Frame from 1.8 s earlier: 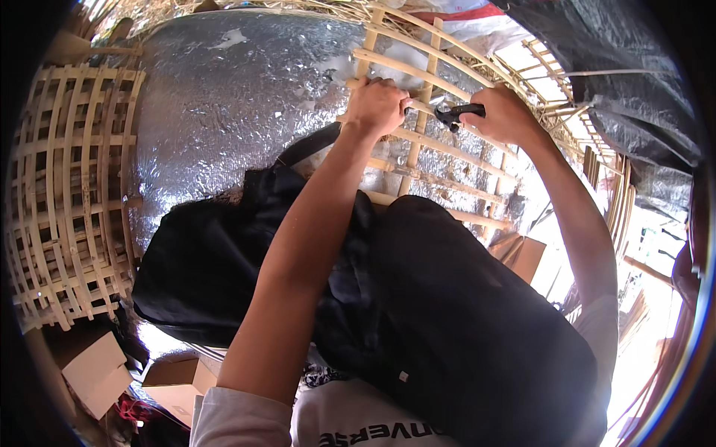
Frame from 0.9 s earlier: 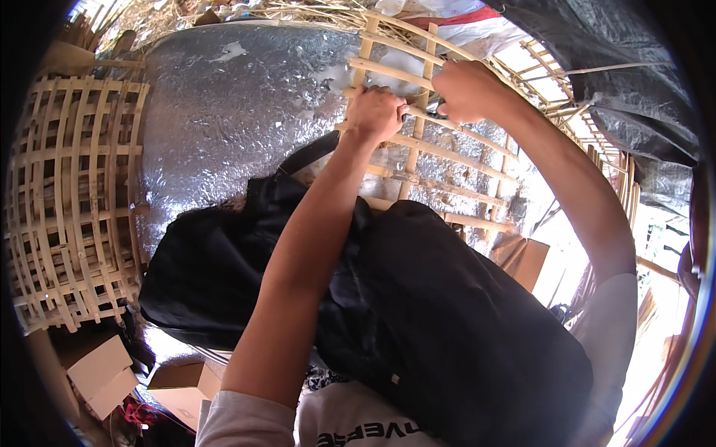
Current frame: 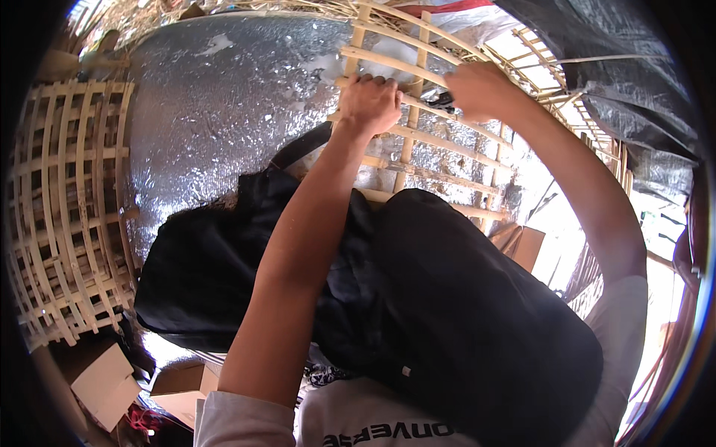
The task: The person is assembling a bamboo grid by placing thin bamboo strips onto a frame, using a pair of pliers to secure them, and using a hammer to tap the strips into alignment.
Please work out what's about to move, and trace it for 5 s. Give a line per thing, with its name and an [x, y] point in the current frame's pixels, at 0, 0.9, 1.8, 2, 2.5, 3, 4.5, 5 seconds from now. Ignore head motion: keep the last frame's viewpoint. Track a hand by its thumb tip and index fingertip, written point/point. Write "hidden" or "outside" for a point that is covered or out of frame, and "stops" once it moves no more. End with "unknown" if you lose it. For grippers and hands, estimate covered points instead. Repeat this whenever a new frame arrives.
black claw hammer: [444, 101] [442, 105] [450, 106] [431, 92] [435, 97] [434, 89] [434, 79] [429, 85]
left hand: [402, 95]/[392, 91] [408, 95]/[385, 95] [401, 94]/[390, 95] [395, 92]/[387, 92] [394, 93]/[390, 93] [403, 95]/[388, 93] [414, 113]/[390, 94] [409, 109]/[394, 68]
right hand: [460, 102]/[466, 100] [446, 112]/[466, 110] [468, 115]/[467, 114] [458, 106]/[444, 81] [446, 114]/[442, 93] [461, 96]/[456, 95] [463, 79]/[459, 75] [446, 97]/[448, 83]

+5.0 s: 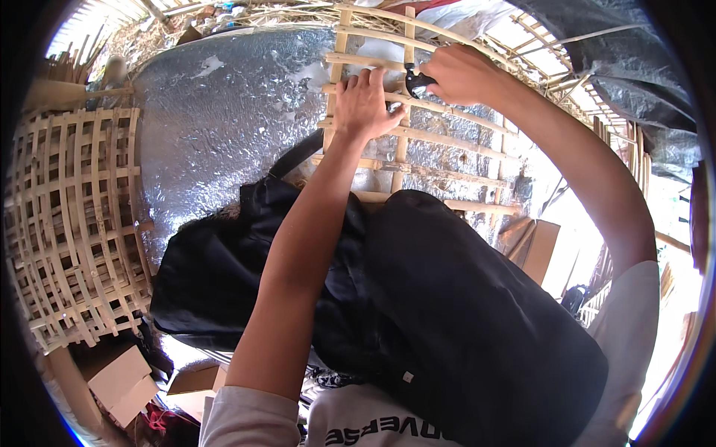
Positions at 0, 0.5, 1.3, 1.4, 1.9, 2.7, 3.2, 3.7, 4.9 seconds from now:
black claw hammer: [420, 80] [411, 92] [392, 96] [387, 94] [381, 86] [368, 69] [365, 58] [406, 79] [382, 78]
left hand: [403, 107]/[383, 68] [401, 106]/[396, 82] [401, 109]/[394, 94] [402, 106]/[394, 92] [437, 76]/[435, 48] [394, 67]/[375, 82] [375, 40]/[363, 59] [413, 33]/[401, 54] [393, 101]/[384, 96]
right hand: [438, 91]/[438, 76] [439, 89]/[427, 81] [402, 44]/[406, 68] [400, 47]/[405, 71] [397, 33]/[405, 30] [418, 100]/[426, 119] [418, 99]/[425, 119] [414, 98]/[417, 117] [413, 94]/[422, 120]

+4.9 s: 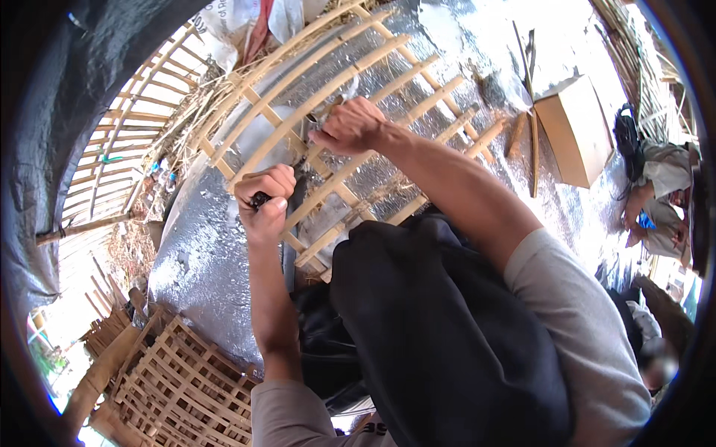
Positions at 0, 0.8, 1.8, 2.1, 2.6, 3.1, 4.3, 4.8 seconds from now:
black claw hammer: [261, 199] [280, 179] [319, 142] [322, 154] stops
left hand: [285, 207]/[280, 204] [258, 144]/[272, 165] [311, 143]/[309, 141] [308, 144]/[304, 140] [305, 140]/[298, 137] [291, 107]/[270, 108] [242, 140]/[242, 133] [307, 140]/[303, 141]
right hand: [313, 136]/[345, 139] [299, 120]/[319, 131] [313, 145]/[322, 141] [329, 144]/[340, 141] [332, 151]/[347, 141] [333, 150]/[335, 143] [334, 167]/[342, 141] [342, 161]/[344, 142]

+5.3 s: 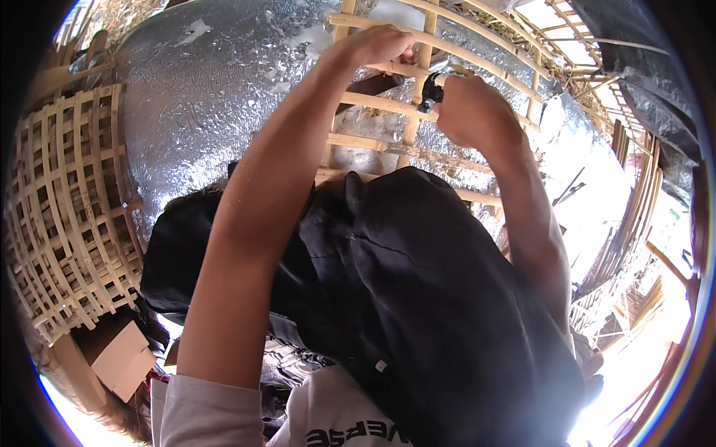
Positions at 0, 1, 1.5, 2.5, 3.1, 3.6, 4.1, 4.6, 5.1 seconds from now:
black claw hammer: [433, 92] [438, 88] [429, 89] [453, 171] [414, 205] [492, 217] [471, 236] stops
left hand: [412, 56]/[408, 57] [418, 64]/[408, 69] [419, 45]/[408, 41] [433, 122]/[433, 122] [337, 103]/[325, 101] [397, 67]/[398, 52] [395, 67]/[387, 57] [391, 73]/[394, 56] [387, 72]/[396, 53]
right hand: [440, 108]/[456, 104] [451, 105]/[462, 111] [450, 114]/[456, 113] [452, 193]/[463, 170] [430, 223]/[438, 203] [483, 229]/[489, 225] [495, 238]/[504, 235] [542, 195]/[540, 190] [495, 236]/[495, 237]

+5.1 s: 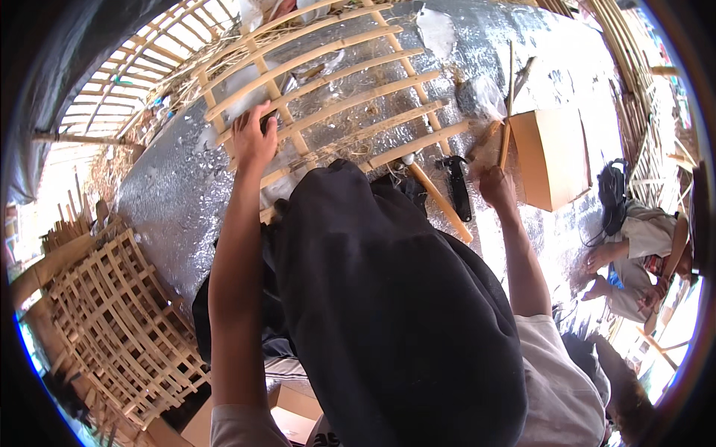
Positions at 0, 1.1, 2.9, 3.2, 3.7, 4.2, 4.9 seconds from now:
black claw hammer: [459, 188] hidden [451, 170] [357, 115] [311, 95] [313, 74] [315, 76]
left hand: [274, 118]/[268, 102] [279, 110]/[276, 103] [282, 103]/[279, 104] [283, 104]/[279, 104] [284, 103]/[281, 102] [287, 106]/[281, 100] [277, 108]/[279, 102]
right hand: [481, 173]/[485, 174] [289, 92]/[289, 89] [443, 180]/[449, 176] [353, 124]/[357, 137] [304, 110]/[320, 104] [297, 101]/[315, 94] [296, 100]/[315, 101]

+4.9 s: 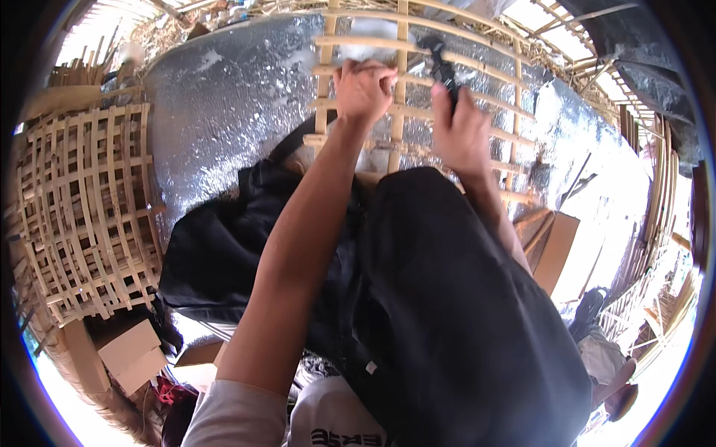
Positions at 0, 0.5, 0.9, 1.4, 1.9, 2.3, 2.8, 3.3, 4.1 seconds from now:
black claw hammer: [444, 76] [473, 58] [477, 89] [439, 73] [445, 77] [421, 90] [458, 171] [481, 243] [481, 243]
left hand: [385, 77]/[391, 73] [386, 75]/[392, 73] [389, 74]/[391, 69] [384, 80]/[382, 71] [384, 71]/[382, 65] [380, 73]/[375, 66] [387, 90]/[387, 70] [387, 95]/[386, 69] [382, 91]/[381, 65]
right hand: [434, 90]/[443, 101] [435, 86]/[449, 92] [442, 95]/[449, 101] [427, 84]/[442, 86] [426, 96]/[440, 104] [423, 103]/[438, 109] [469, 250]/[482, 245] [552, 184]/[554, 176] [540, 176]/[540, 172]

